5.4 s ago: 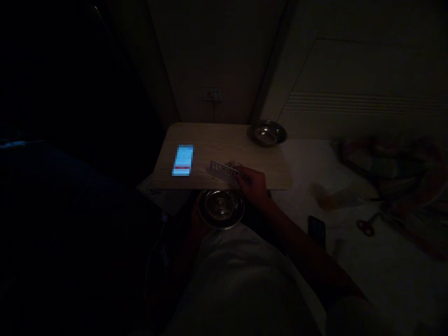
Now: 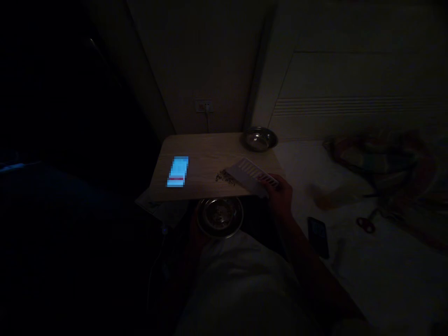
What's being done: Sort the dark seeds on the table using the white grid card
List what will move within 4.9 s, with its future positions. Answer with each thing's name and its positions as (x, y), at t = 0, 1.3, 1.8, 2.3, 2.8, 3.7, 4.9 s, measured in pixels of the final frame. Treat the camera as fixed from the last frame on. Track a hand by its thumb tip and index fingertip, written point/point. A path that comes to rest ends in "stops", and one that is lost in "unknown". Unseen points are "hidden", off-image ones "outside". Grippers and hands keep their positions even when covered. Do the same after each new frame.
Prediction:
white grid card: (251, 177) (250, 179) (252, 176) (248, 179) (245, 178) (250, 174) (257, 186)
right hand: (263, 182)/(264, 177) (261, 179)/(259, 175) (261, 178)/(260, 172) (259, 179)/(257, 175) (255, 177)/(254, 173) (260, 177)/(259, 172) (268, 189)/(267, 184)

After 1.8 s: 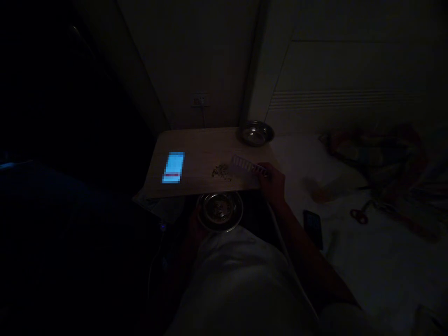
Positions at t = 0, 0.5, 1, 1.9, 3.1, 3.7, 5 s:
white grid card: (247, 171) (243, 174) (240, 172) (245, 169) (253, 180) (250, 181) (239, 172)
right hand: (256, 172)/(255, 167) (254, 174)/(252, 169) (250, 172)/(249, 168) (255, 171)/(255, 166) (263, 183)/(262, 178) (261, 183)/(260, 179) (248, 174)/(249, 169)

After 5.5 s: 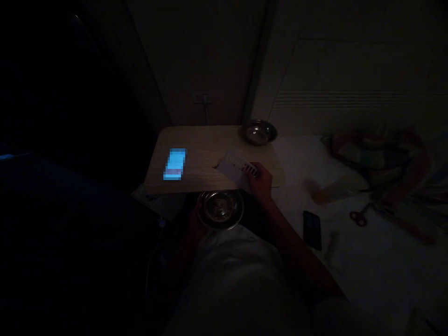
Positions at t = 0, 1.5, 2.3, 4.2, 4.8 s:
white grid card: (237, 170) (233, 175) (233, 180) (237, 171) (240, 174)
right hand: (246, 171)/(246, 166) (243, 176)/(241, 171) (245, 183)/(242, 178) (246, 172)/(245, 167) (250, 176)/(250, 171)

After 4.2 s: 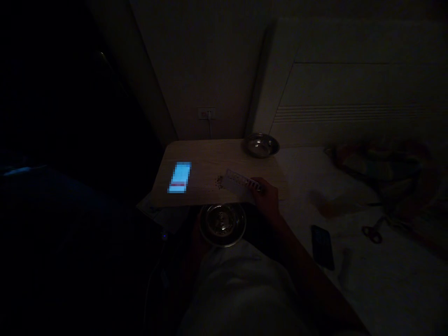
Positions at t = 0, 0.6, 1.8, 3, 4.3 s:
white grid card: (241, 185) (244, 188) (230, 194) (246, 187) (236, 197)
right hand: (250, 186)/(249, 181) (254, 189)/(254, 184) (242, 194)/(241, 188) (256, 190)/(255, 183) (244, 199)/(241, 192)

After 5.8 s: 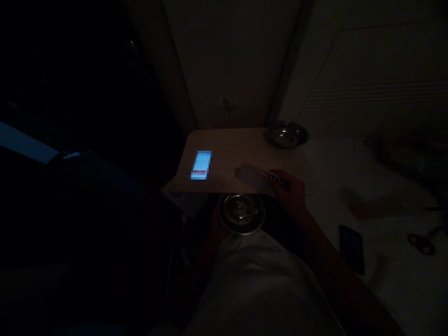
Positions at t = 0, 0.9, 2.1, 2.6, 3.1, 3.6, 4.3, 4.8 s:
white grid card: (258, 179) (260, 181) (270, 182) (283, 172) (266, 180) (261, 167) stops
pile of dark seeds: (241, 171) (250, 169) (246, 171) stops
right hand: (270, 179)/(268, 173) (269, 183)/(265, 176) (284, 185)/(285, 180) (297, 176)/(298, 168) (278, 183)/(279, 176) (268, 170)/(270, 164) stops

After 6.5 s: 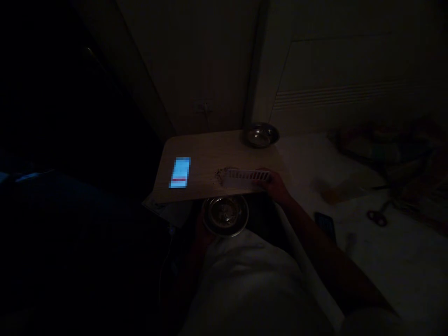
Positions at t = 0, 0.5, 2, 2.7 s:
white grid card: (246, 179) (244, 185) (245, 183) (237, 183)
right hand: (254, 181)/(254, 175) (253, 187)/(253, 180) (253, 185)/(254, 178) (246, 186)/(247, 179)

